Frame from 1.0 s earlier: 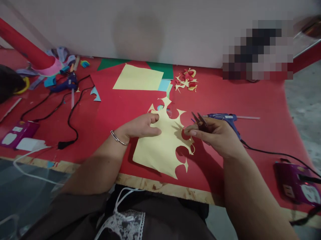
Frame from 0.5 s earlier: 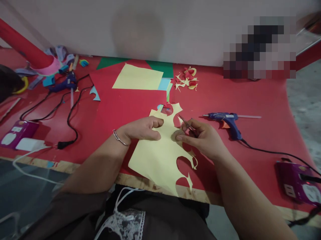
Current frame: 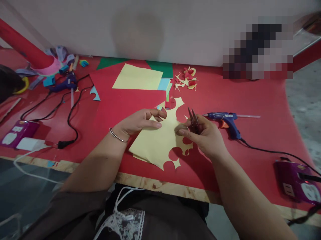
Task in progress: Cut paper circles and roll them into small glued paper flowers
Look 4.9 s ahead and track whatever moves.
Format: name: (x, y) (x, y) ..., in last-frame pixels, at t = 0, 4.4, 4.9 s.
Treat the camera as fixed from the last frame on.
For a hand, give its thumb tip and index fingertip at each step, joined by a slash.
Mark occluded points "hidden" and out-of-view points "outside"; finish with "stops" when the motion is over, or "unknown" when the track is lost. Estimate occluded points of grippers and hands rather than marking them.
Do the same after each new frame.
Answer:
yellow paper sheet with circular cutouts: (156, 139) (144, 121) (141, 122)
small dark thread snips: (194, 121) (183, 126) (185, 126)
brown cardboard circle template: (181, 129) (173, 120) (173, 119)
left hand: (164, 127)/(165, 120) (175, 118)/(174, 116) unknown
right hand: (178, 131)/(187, 126) (186, 120)/(185, 138) (187, 119)/(188, 138)

